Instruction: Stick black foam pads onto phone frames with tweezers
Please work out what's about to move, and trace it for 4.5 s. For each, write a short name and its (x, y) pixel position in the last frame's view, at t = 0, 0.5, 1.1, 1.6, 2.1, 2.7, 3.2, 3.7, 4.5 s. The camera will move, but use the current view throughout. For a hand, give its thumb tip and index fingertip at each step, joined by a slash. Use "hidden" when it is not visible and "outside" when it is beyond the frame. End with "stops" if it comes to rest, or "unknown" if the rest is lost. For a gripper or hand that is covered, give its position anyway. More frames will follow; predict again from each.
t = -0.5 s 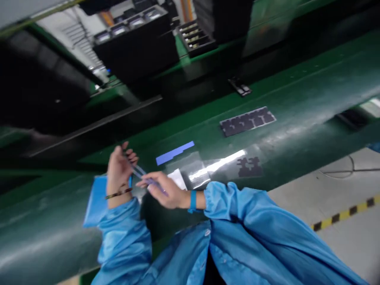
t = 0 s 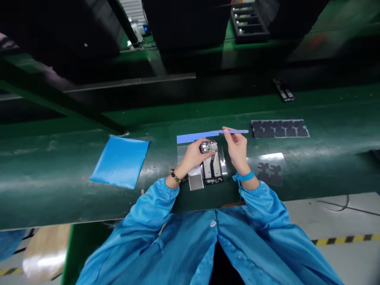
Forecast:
purple tweezers: (233, 131) (208, 136) (227, 151) (228, 151) (286, 167) (303, 169) (238, 156) (230, 157) (231, 158)
black and silver phone frame: (211, 162) (213, 170) (212, 169) (212, 169) (212, 167) (212, 165) (213, 168) stops
black foam pad: hidden hidden hidden hidden hidden (275, 164) (220, 162) (214, 161) (214, 161)
left hand: (218, 155)/(214, 145) (214, 162)/(214, 150) (210, 159)/(212, 154) (210, 161)/(212, 160) (228, 171)/(229, 172) (266, 198)/(264, 182) (211, 160)/(213, 151) stops
right hand: (230, 132)/(227, 131) (205, 137)/(213, 138) (224, 152)/(233, 154) (225, 151)/(233, 153) (284, 166)/(292, 170) (300, 167)/(309, 174) (235, 156)/(244, 161) (228, 156)/(237, 160) (228, 157)/(237, 161)

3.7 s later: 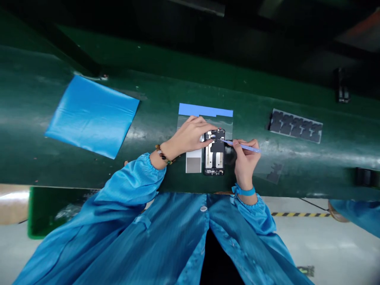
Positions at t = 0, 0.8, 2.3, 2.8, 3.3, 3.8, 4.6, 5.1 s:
purple tweezers: (240, 146) (242, 147) (223, 164) (223, 164) (236, 168) (234, 173) (262, 165) (263, 164)
black and silver phone frame: (214, 152) (214, 152) (216, 151) (216, 151) (216, 151) (216, 151) (217, 147) (224, 75)
left hand: (215, 143)/(221, 133) (216, 143)/(221, 133) (197, 170)/(202, 165) (197, 170)/(202, 164) (197, 171)/(204, 168) (209, 180)/(213, 181) (226, 163)/(234, 153) (229, 92)/(227, 79)
right hand: (238, 144)/(248, 150) (238, 145)/(247, 151) (219, 164)/(227, 167) (219, 164)/(226, 167) (230, 168)/(239, 172) (231, 173)/(239, 177) (263, 162)/(266, 169) (265, 162)/(265, 167)

